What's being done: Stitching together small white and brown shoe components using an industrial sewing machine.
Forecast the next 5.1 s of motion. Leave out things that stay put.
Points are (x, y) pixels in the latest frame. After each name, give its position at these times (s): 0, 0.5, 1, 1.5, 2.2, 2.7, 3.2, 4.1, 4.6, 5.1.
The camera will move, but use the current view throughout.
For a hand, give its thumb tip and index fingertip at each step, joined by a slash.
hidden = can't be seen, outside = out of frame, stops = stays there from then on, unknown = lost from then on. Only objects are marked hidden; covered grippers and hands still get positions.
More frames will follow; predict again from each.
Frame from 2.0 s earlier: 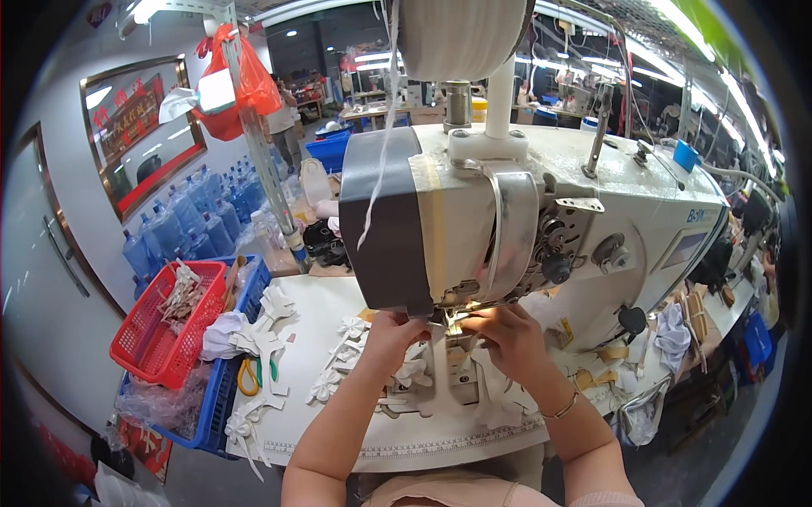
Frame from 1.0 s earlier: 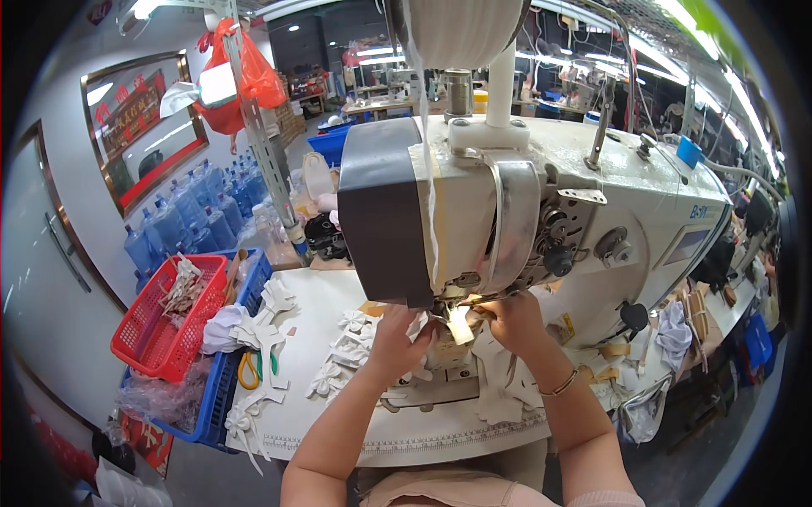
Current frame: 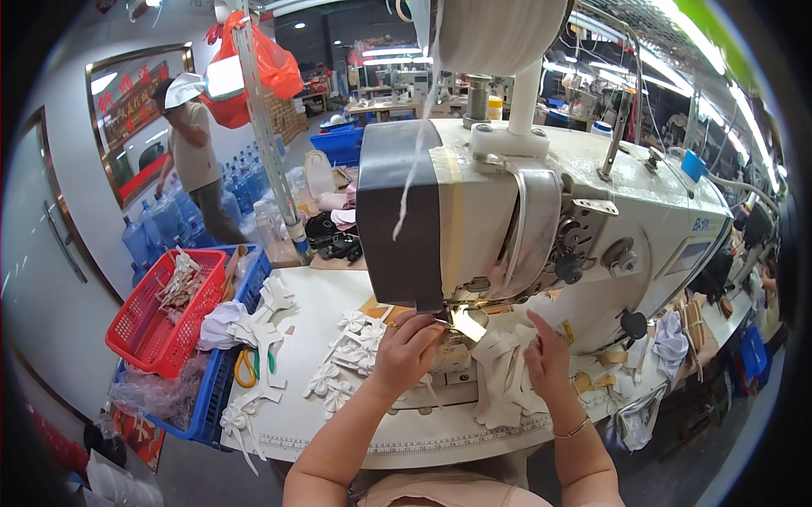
white and brown shoe upper with flower strap: (464, 326) (462, 365) (466, 379) (434, 425) (427, 427) (418, 421) (272, 362) stops
small dark thread snips: (538, 347) (457, 403) (446, 420) (467, 424) (437, 427) (487, 407) (528, 387) (529, 388) (529, 389) (531, 418)
left hand: (433, 335)/(440, 326) (415, 412)/(424, 413) (419, 424)/(425, 425) (416, 433)/(418, 422) (413, 431)/(420, 424) (397, 425)/(402, 414) (251, 403)/(256, 394) (325, 369)/(321, 366) (319, 351)/(317, 350) (348, 387)/(336, 369)
right hand: (522, 343)/(527, 319) (465, 411)/(464, 396) (452, 428)/(452, 417) (460, 432)/(463, 420) (442, 434)/(441, 422) (443, 422)/(444, 413) (519, 386)/(523, 377) (513, 390)/(515, 387) (522, 387)/(518, 369) (521, 386)/(512, 381)

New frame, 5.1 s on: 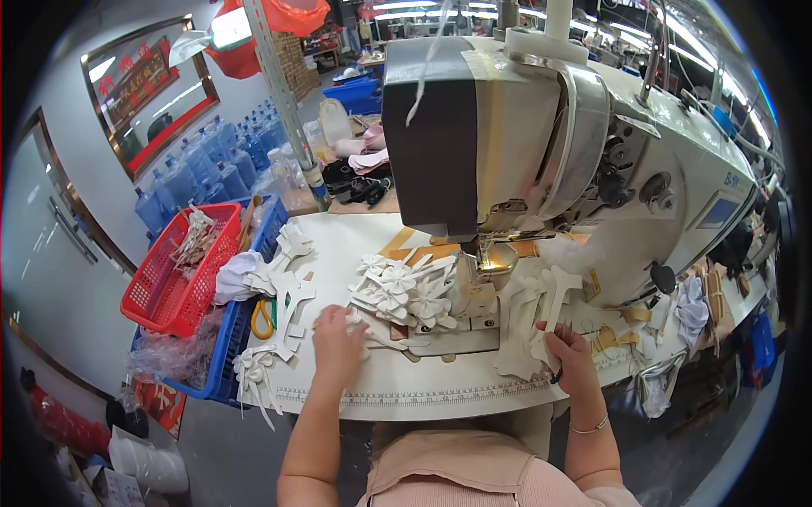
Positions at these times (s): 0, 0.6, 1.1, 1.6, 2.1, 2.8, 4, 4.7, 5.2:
white and brown forked shoe upper: (554, 311) (549, 306) (543, 314) (535, 316) (532, 314) (492, 262) (484, 262) (496, 261) (490, 268)
white flower strap: (368, 340) (351, 359) (467, 382) (452, 395) (455, 393) (446, 315) (440, 307) (473, 311) (500, 324)
white flower strap: (354, 323) (344, 369) (352, 363) stops
small dark thread snips: (557, 370) (551, 373) (545, 362) (539, 349) (531, 319) (516, 269) (509, 257) (524, 259) (523, 269)
left hand: (369, 334)/(357, 315) (348, 341)/(340, 325) (482, 355)/(484, 351) (485, 355)/(484, 351) (489, 356)/(486, 354) (463, 265)/(468, 263) (467, 261)/(470, 255) (466, 285)/(473, 285) (476, 292)/(488, 280)
right hand: (548, 335)/(539, 329) (540, 335)/(531, 325) (527, 339)/(524, 339) (518, 341)/(513, 334) (514, 340)/(508, 332) (495, 258)/(501, 252) (492, 283)/(491, 258) (504, 265)/(506, 255) (502, 260)/(499, 254)

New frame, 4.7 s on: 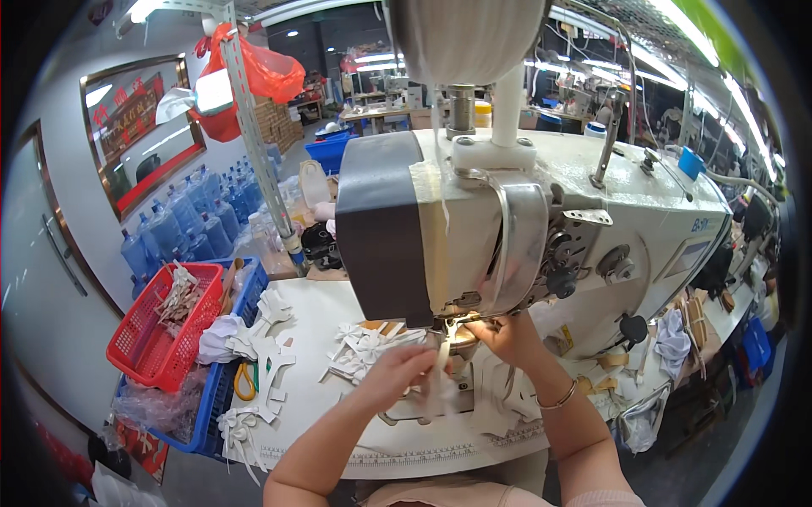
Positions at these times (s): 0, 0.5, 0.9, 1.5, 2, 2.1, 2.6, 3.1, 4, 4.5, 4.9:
white and brown forked shoe upper: (462, 330) (455, 338) (456, 338) (418, 379) (427, 377) (426, 374) (449, 343) (457, 340) (451, 328) (436, 336) (383, 363)
white flower strap: (439, 380) (466, 392) (462, 385) (435, 339) (409, 383) (406, 383) (422, 381) (417, 358) (425, 368) (409, 382) (400, 423)
small dark thread snips: (490, 324) (487, 336) (486, 333) hidden hidden hidden hidden hidden (493, 346) (507, 362) (431, 392)
left hand: (433, 354)/(440, 354) (442, 361)/(453, 350) (438, 353)/(448, 343) (430, 338)/(432, 332) (431, 335)/(432, 328) (425, 326)/(427, 319) (433, 345)/(430, 341) (419, 336)/(418, 329) (426, 340)/(429, 338) (416, 343)/(413, 332) (401, 400)/(400, 384)
right hand: (470, 332)/(473, 321) (466, 330)/(464, 324) (467, 329)/(466, 325) (487, 342)/(466, 332) (480, 333)/(465, 326) (478, 332)/(464, 323) (481, 364)/(465, 347) (486, 329)/(474, 315) (477, 343)/(474, 327) (490, 372)/(495, 337) (438, 395)/(435, 381)

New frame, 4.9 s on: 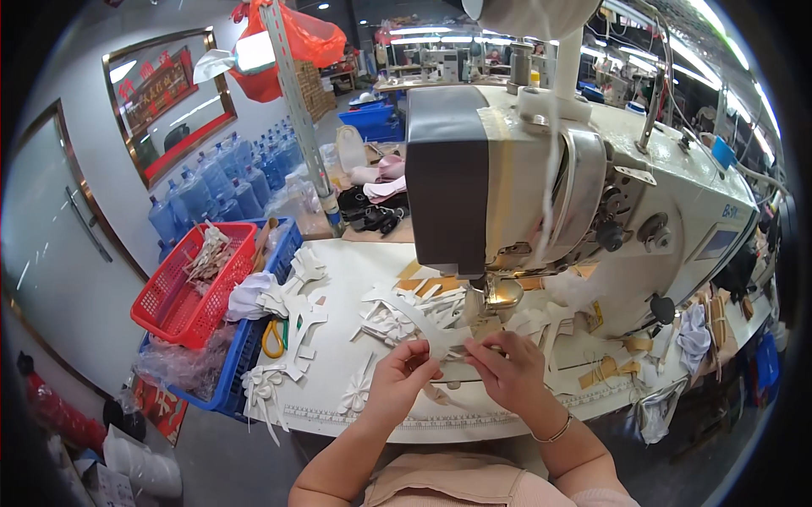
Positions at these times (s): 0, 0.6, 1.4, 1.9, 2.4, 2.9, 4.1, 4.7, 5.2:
white and brown forked shoe upper: (421, 322) (432, 329) (434, 336) (417, 416) (474, 408) (482, 408) (303, 334) stops
white flower strap: (433, 385) (437, 402) (439, 403) (443, 409) (458, 382) (464, 387) (262, 381) stops
white flower strap: (358, 389) (358, 389) (358, 389) (358, 389) (358, 389) (358, 389) (354, 394) (365, 399) (451, 418)
small dark thread snips: (467, 355) (467, 358) (492, 355) (484, 365) (493, 386) (501, 384) (528, 378) (558, 362) (546, 367)
left hand: (436, 362)/(435, 346) (444, 373)/(446, 357) (443, 373)/(443, 362) (445, 381)/(438, 371) (444, 395)/(455, 393) (447, 396)/(462, 400) (346, 368)/(344, 365) (375, 373)/(373, 363) (490, 389)/(486, 384)
right hand: (473, 359)/(473, 343) (470, 367)/(471, 351) (497, 361)/(497, 346) (491, 369)/(480, 366) (489, 392)/(491, 383) (492, 392)/(496, 377) (518, 385)/(532, 380) (538, 367)/(544, 372) (525, 366)/(524, 378)

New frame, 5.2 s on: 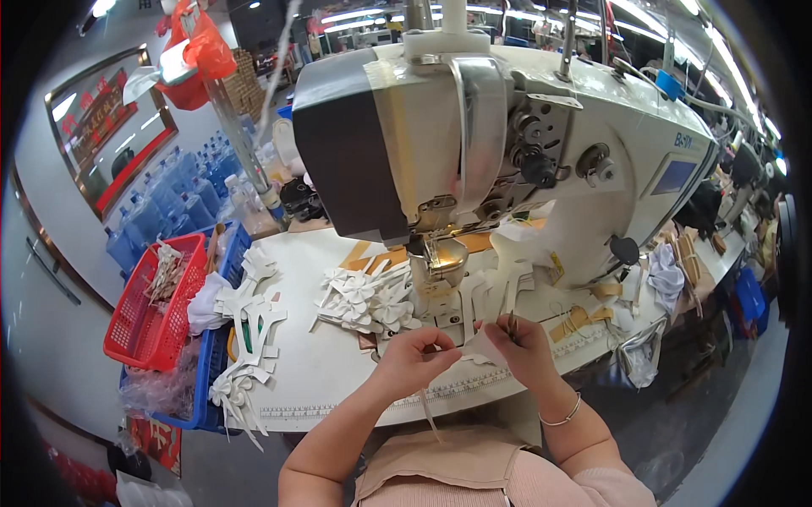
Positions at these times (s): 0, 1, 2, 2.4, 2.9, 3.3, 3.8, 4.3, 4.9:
white flower strap: (425, 393) (414, 364) (399, 314) (398, 314) (390, 314) (468, 326) (454, 322) (437, 302) (408, 312)
white and brown forked shoe upper: (497, 302) (459, 281) (441, 263) (437, 261) (434, 258) (448, 256) (438, 258) (430, 268) (421, 308)
small dark thread snips: (511, 326) (497, 295) (459, 289) hidden hidden hidden hidden (474, 300) hidden
left hand: (456, 357)/(452, 353) (440, 317)/(437, 321) (423, 264)/(417, 264) (423, 258)/(415, 256) (415, 257)/(413, 254) (419, 288)/(421, 275) (429, 289)/(441, 277) (412, 279)/(410, 270) (420, 268)/(420, 260)
right hand: (488, 328)/(490, 341) (471, 305)/(470, 307) (446, 289)/(445, 255) (449, 273)/(444, 253) (442, 275)/(442, 257) (452, 252)/(449, 242) (452, 251)/(448, 238) (460, 291)/(457, 263) (470, 270)/(449, 258)

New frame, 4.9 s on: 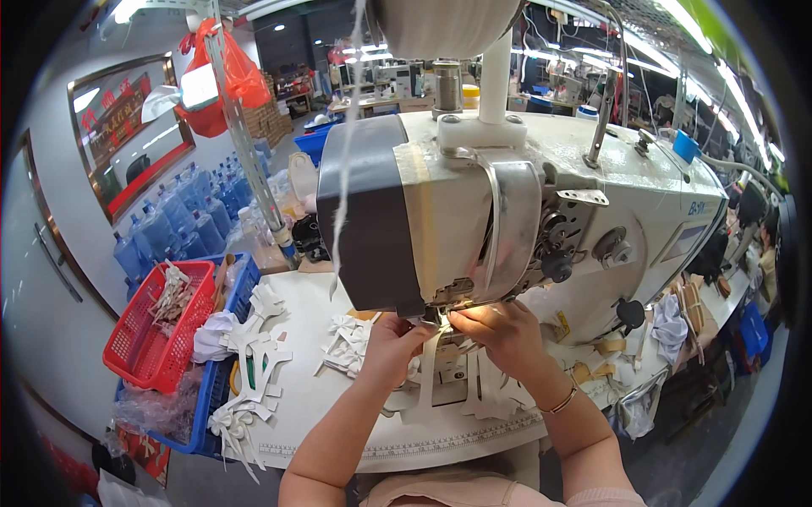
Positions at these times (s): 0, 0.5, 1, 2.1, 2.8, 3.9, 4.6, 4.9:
white flower strap: (414, 368) (406, 368) (398, 365) (409, 370) (407, 372) (416, 371) (413, 418) (413, 424)
white and brown forked shoe upper: (428, 368) (416, 369) (444, 361) (440, 331) (445, 320) (456, 323) (448, 363) (444, 368)
small dark thread snips: hidden hidden hidden hidden hidden (498, 329) (437, 407) (431, 413)
left hand: (429, 326)/(429, 317) (424, 312)/(424, 305) (425, 315)/(427, 308) (419, 325)/(420, 318) (416, 327)/(429, 322) (419, 329)/(428, 326) (407, 416)/(412, 410) (403, 422)/(411, 419)
right hand: (477, 330)/(458, 319) (475, 328)/(458, 315) (472, 347)/(454, 324) (481, 332)/(464, 319) (463, 343)/(454, 328) (482, 327)/(481, 311) (452, 415)/(448, 404) (444, 422)/(440, 410)

